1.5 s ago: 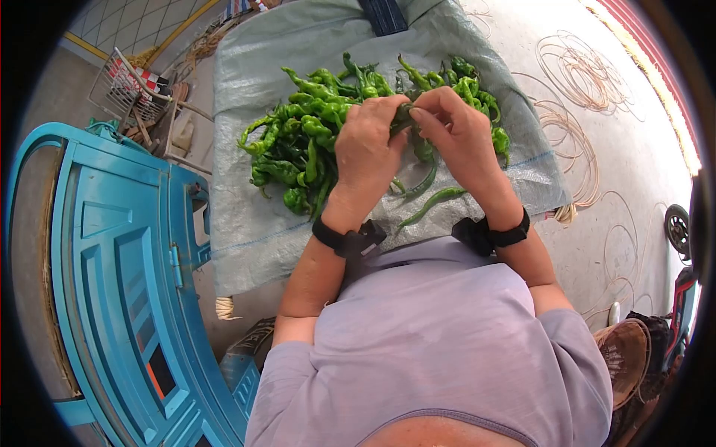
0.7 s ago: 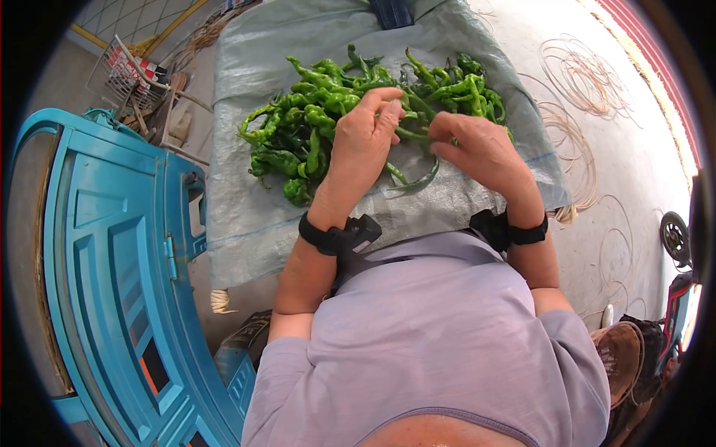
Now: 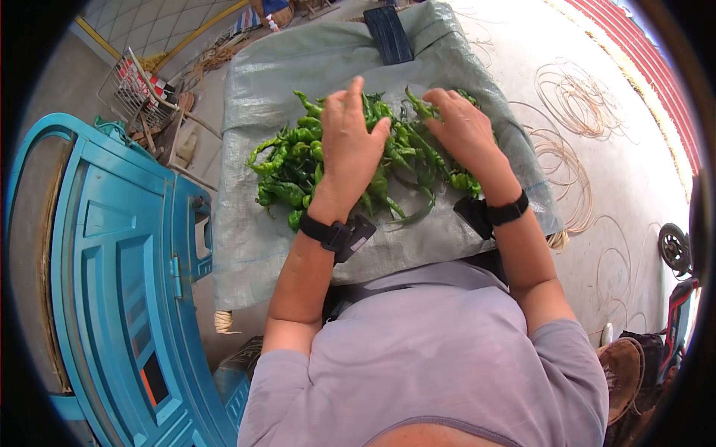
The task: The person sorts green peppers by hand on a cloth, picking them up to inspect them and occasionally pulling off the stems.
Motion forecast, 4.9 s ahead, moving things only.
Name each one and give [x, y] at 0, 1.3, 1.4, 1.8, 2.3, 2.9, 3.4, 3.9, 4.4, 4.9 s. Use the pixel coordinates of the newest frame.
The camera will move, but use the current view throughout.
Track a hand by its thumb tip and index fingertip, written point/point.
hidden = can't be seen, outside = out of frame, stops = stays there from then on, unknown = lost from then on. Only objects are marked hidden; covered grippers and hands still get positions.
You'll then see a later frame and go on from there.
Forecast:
long light green pepper: hidden hidden [417, 102] [402, 106] [363, 101] [342, 99] hidden hidden hidden hidden
curled green pepper: hidden hidden hidden hidden hidden [429, 146] [413, 109] [358, 105] [360, 115] hidden
large bent green pepper: hidden hidden hidden hidden hidden hidden hidden [443, 137] [452, 119] [424, 120]
left hand: [375, 111]/[358, 76] [393, 148]/[400, 127] [394, 139]/[395, 120] [384, 131]/[378, 117] [360, 128]/[360, 121] [351, 127]/[344, 115] [360, 130]/[347, 108] [368, 148]/[382, 117] [371, 141]/[381, 121] [391, 140]/[381, 117]
right hand: [432, 117]/[429, 102] [416, 111]/[414, 100] [421, 100]/[422, 90] [417, 82]/[407, 73] [399, 149]/[403, 129] [432, 153]/[433, 139] [435, 130]/[434, 120] [439, 128]/[434, 115] [465, 115]/[461, 99] [442, 115]/[434, 101]

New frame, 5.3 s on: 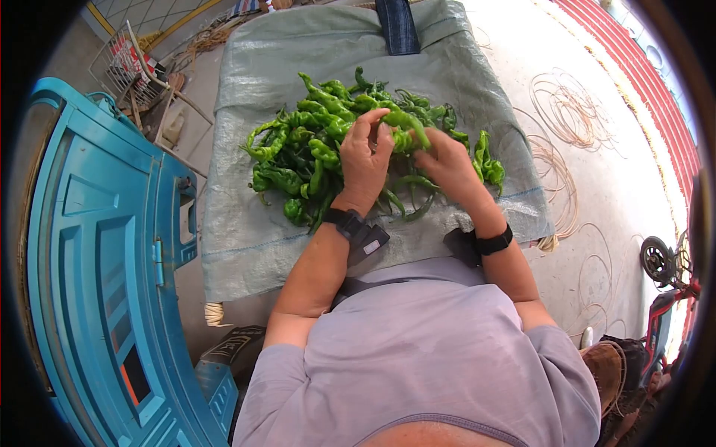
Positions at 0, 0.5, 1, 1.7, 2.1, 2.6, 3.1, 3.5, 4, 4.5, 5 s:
large bent green pepper: [405, 123] [390, 87] [387, 108] hidden hidden hidden hidden hidden hidden hidden hidden
thin curved green pepper: [416, 180] [414, 179] [413, 175] [414, 141] [415, 139] hidden hidden hidden hidden hidden hidden
long wavy green pepper: hidden hidden hidden hidden hidden hidden [445, 128] [454, 76] [360, 98] [379, 102] hidden
left hand: [385, 126]/[383, 112] [371, 117]/[360, 99] [375, 128]/[381, 112] [400, 144]/[412, 129] [382, 140]/[393, 119] [381, 137]/[372, 110] [386, 140]/[391, 119] [395, 138]/[390, 120] [384, 131]/[365, 111] [399, 136]/[400, 122] [401, 138]/[405, 127]
right hand: [416, 155]/[411, 136] [432, 178]/[438, 167] [440, 183]/[445, 179] [419, 142]/[416, 144] [440, 149]/[434, 129] [416, 125]/[417, 91] [437, 146]/[443, 132] [454, 113]/[457, 96] [399, 164]/[397, 143] [429, 197]/[425, 181] [440, 165]/[447, 159]

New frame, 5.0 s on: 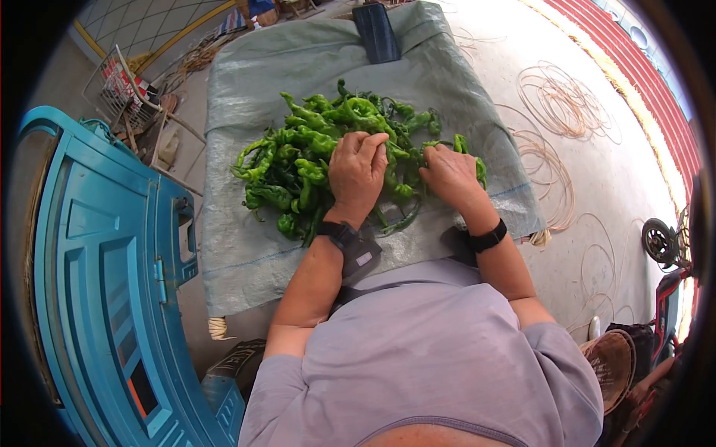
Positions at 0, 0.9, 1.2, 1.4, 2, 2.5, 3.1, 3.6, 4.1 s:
slim dark green pepper: [424, 165] [363, 138] [392, 137] [414, 127] [404, 137] [404, 137] [404, 137] hidden hidden
pointed light green pepper: [461, 148] [461, 148] [461, 148] [461, 144] [461, 138] [432, 113] [430, 136] [430, 136] hidden
short wrinkled green pepper: [480, 171] [480, 171] [480, 171] hidden hidden hidden [461, 155] [447, 129] hidden
left hand: [382, 146]/[385, 135] [384, 157]/[391, 128] [387, 155]/[387, 120] [391, 152]/[385, 119] [391, 152]/[389, 132] stops
right hand: [424, 170]/[431, 163] [389, 163]/[392, 159] [403, 154]/[406, 143] [430, 134]/[434, 122] [459, 164]/[457, 144] [437, 128]/[454, 92] [460, 168]/[462, 139] [456, 130]/[465, 105] [452, 178]/[453, 159]

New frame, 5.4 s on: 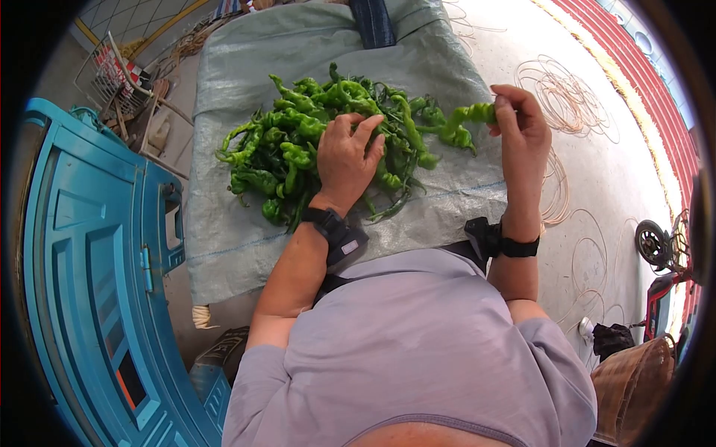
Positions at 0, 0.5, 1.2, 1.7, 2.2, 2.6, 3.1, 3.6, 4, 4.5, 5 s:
twisted green pepper: [470, 115] [437, 105] stops
crinkled green pepper: hidden [423, 165] [431, 131] [459, 130] stops
stubby green pepper: hidden hidden hidden hidden [398, 143] [425, 130] [434, 142] hidden hidden hidden hidden
left hand: [380, 138]/[379, 118] [380, 136]/[380, 115] [380, 138]/[380, 117] [381, 137]/[380, 116] [383, 142]/[382, 119] [376, 143]/[382, 120] [382, 144]/[382, 123] [372, 144]/[375, 124] [372, 145]/[375, 129] [376, 144]/[376, 132] [375, 147]/[373, 135]
right hand: [497, 100]/[491, 92] [449, 136]/[447, 118] [447, 138]/[442, 129] [394, 161]/[400, 131] [396, 158]/[403, 131] [436, 118]/[438, 106] [408, 178]/[411, 171] [434, 138]/[432, 126] [396, 149]/[396, 125] [398, 149]/[401, 140] [439, 129]/[437, 121]

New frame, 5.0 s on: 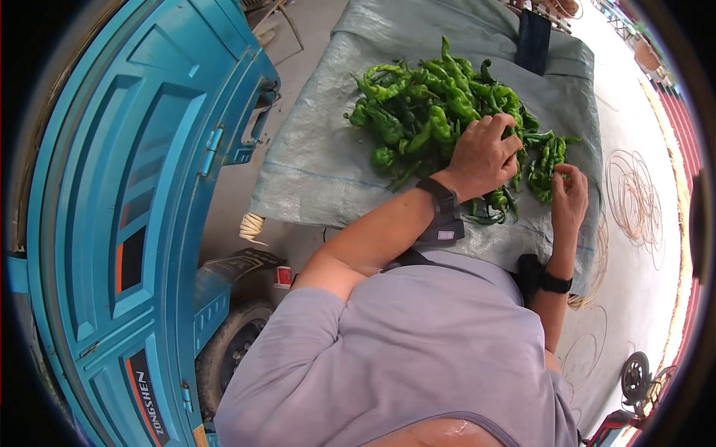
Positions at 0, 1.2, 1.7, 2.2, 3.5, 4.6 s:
long tapered green pepper: hidden [515, 171] [578, 142] [596, 160] [522, 157] [571, 133]
right hand: [558, 174]/[559, 166] [508, 177]/[516, 169] [581, 170]/[573, 167] [608, 183]/[588, 168] [515, 169]/[524, 149] [559, 170]/[571, 159]

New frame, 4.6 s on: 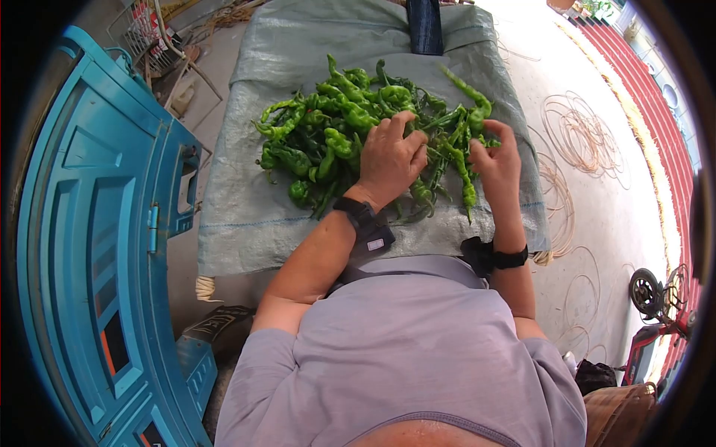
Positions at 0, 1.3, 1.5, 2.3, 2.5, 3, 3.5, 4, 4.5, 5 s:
knobbly green pepper: hidden hidden [455, 119] [453, 105] [454, 115] [453, 104] [453, 104] [453, 104] [453, 104] [442, 105]
left hand: [422, 148]/[422, 140] [409, 144]/[415, 126] [407, 142]/[413, 124] [410, 133]/[411, 117] [413, 147]/[426, 139] [416, 152]/[426, 144] unknown
right hand: [472, 142]/[482, 126] [438, 146]/[439, 135] [452, 135]/[454, 125] [459, 138]/[468, 119] [469, 140]/[479, 124] [436, 155]/[436, 145] [433, 147]/[435, 135] [435, 147]/[435, 135] [435, 147]/[438, 138] [465, 128]/[461, 131]

